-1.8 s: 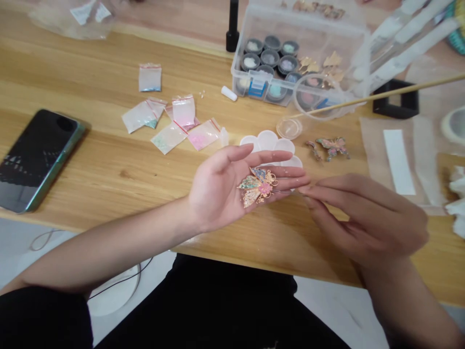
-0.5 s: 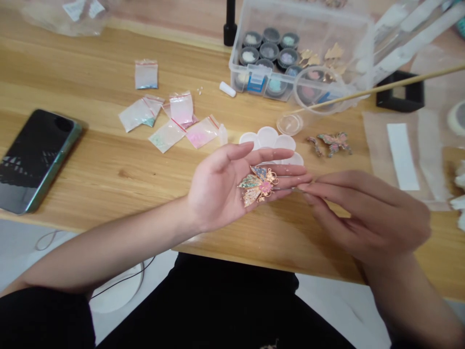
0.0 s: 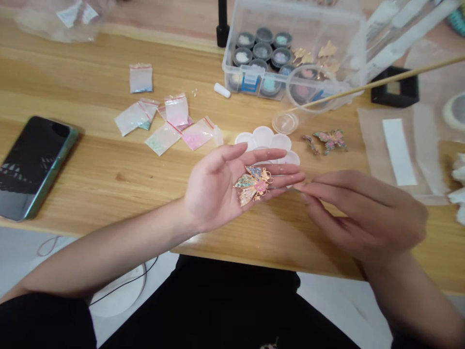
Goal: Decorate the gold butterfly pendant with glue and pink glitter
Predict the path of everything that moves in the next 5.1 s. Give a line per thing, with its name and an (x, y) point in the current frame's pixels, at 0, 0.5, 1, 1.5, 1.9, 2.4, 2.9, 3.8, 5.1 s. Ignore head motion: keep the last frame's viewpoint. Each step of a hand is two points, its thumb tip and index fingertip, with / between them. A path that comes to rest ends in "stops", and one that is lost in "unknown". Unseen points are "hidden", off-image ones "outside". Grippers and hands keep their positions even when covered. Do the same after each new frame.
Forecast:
left hand: (250, 140)/(286, 150) (249, 140)/(287, 150) (251, 140)/(286, 149) (250, 140)/(288, 150) (254, 141)/(286, 149) (251, 140)/(287, 149) (253, 143)/(289, 152) (255, 144)/(288, 159) (255, 144)/(288, 160)

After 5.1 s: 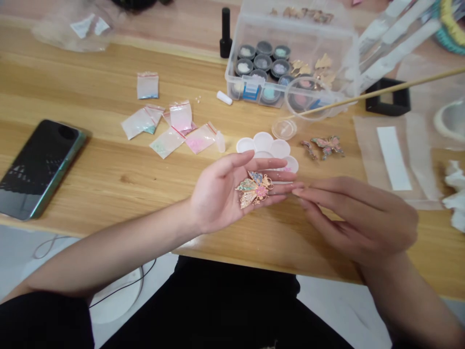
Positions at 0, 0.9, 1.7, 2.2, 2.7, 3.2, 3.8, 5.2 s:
gold butterfly pendant with pink flower: (254, 190) (254, 190) (254, 190) (254, 189) (245, 179) stops
metal tweezers: (302, 195) (301, 195) (300, 195) (305, 192) (323, 171) (314, 172) (313, 171) (318, 166)
left hand: (256, 149)/(287, 165) (257, 148)/(287, 164) (256, 148)/(288, 164) (255, 149)/(286, 163) (247, 143)/(272, 151) (244, 144)/(268, 148) stops
right hand: (299, 196)/(293, 198) (300, 196)/(295, 195) (298, 196)/(294, 196) (305, 193)/(300, 193) (324, 169)/(316, 171) (315, 171)/(304, 172) (313, 170)/(301, 168) (319, 168)/(311, 168)

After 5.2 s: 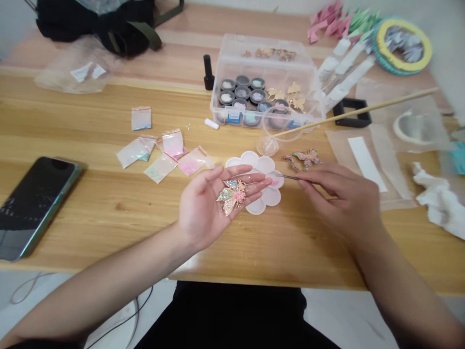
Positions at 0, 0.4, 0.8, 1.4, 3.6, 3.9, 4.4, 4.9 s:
gold butterfly pendant with pink flower: (232, 196) (239, 201) (242, 203) (244, 204) (245, 205) (243, 204) stops
metal tweezers: (299, 178) (286, 200) (284, 202) (285, 203) hidden (282, 211) stops
left hand: (228, 166)/(252, 165) (234, 166)/(263, 170) (237, 167)/(267, 172) (238, 167)/(268, 171) (238, 169)/(267, 172) (236, 168)/(262, 173) stops
right hand: (301, 180)/(294, 181) (289, 201)/(281, 205) (286, 204)/(278, 206) (286, 206)/(278, 206) unknown

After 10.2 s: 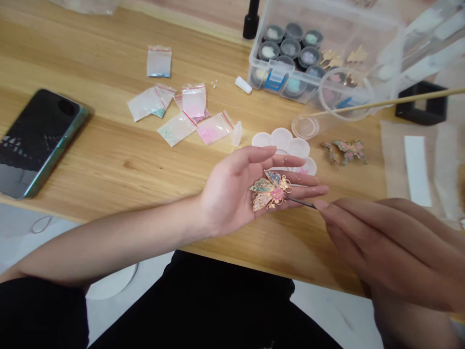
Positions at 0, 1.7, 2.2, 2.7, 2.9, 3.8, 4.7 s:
gold butterfly pendant with pink flower: (270, 191) (271, 191) (272, 192) (271, 193) (270, 193) (267, 181) (259, 166)
metal tweezers: (318, 207) hidden hidden hidden (318, 209) (394, 169) (337, 167)
left hand: (278, 146)/(306, 158) (278, 146)/(308, 165) (278, 146)/(310, 166) (280, 147)/(311, 166) (281, 148)/(310, 166) (276, 136)/(305, 153) (253, 121)/(294, 137)

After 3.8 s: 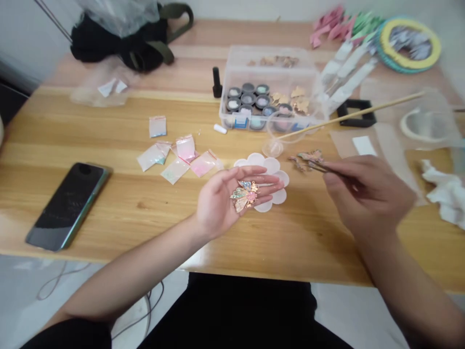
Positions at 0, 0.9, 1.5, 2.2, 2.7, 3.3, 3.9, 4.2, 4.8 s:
gold butterfly pendant with pink flower: (245, 196) (240, 186) stops
metal tweezers: (327, 171) (303, 173) (302, 174) (298, 175) stops
left hand: (243, 164)/(266, 171) (228, 155)/(257, 161) (229, 154)/(258, 163) (229, 154)/(259, 164) (231, 156)/(261, 163) stops
right hand: (321, 174)/(316, 159) (299, 173)/(288, 171) (295, 175)/(286, 177) (299, 173)/(288, 176) (300, 173)/(290, 177) stops

